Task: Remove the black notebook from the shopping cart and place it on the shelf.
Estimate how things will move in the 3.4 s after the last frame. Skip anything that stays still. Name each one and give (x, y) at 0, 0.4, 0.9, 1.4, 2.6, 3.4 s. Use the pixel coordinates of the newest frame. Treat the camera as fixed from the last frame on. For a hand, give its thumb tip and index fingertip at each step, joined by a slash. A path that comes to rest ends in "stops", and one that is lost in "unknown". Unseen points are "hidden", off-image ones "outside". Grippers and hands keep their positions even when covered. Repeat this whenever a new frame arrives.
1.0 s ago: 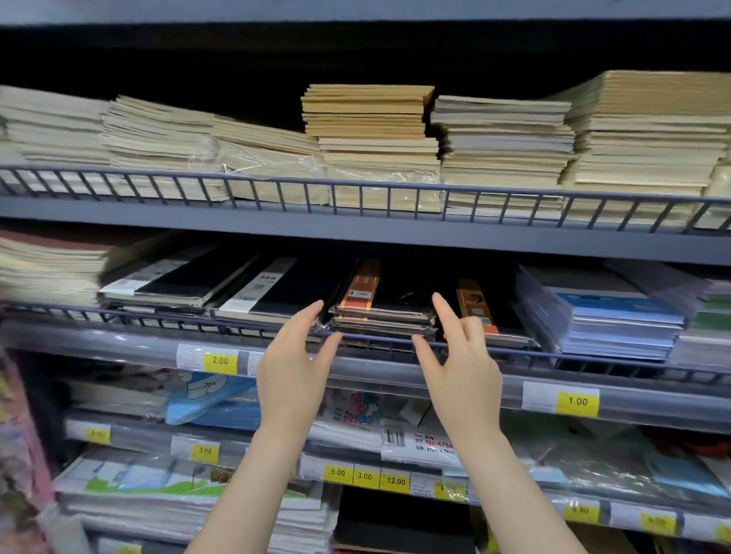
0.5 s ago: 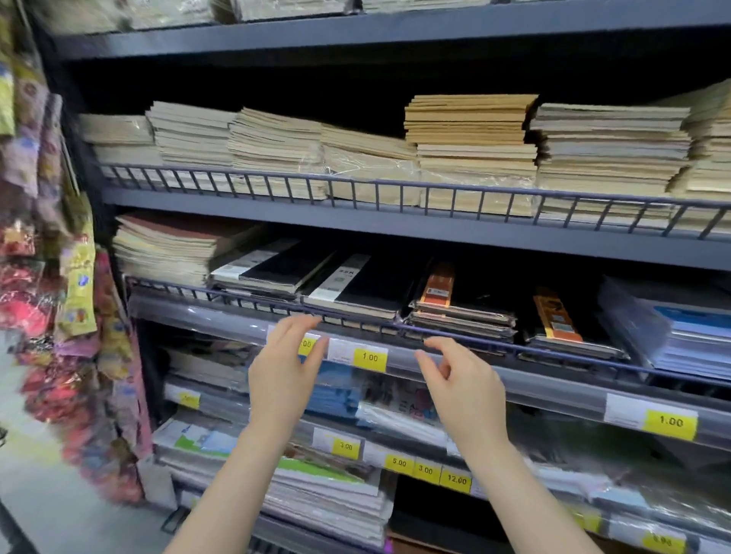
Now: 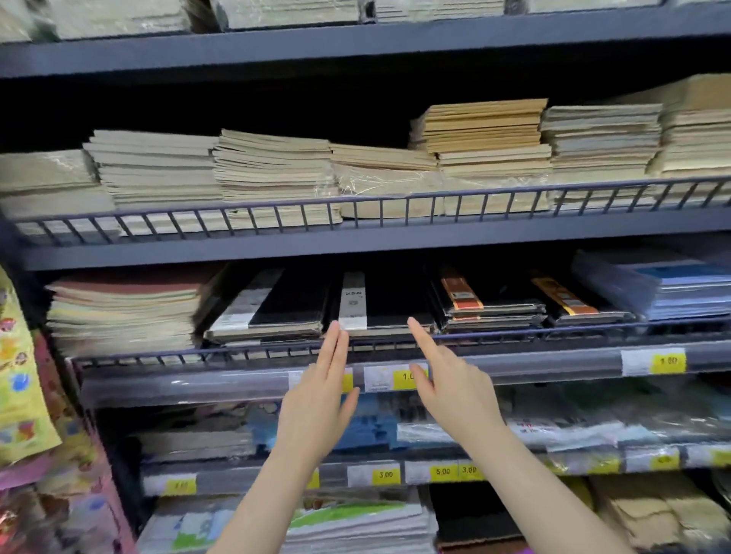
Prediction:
left hand: (357, 396)/(341, 334) (364, 382)/(345, 330) (350, 377)/(335, 330) (241, 331)/(221, 327) (252, 340)/(219, 334) (375, 373)/(365, 329)
right hand: (410, 360)/(415, 310) (408, 355)/(409, 310) (392, 352)/(399, 305) (309, 318)/(320, 320) (307, 325)/(324, 321) (406, 363)/(413, 319)

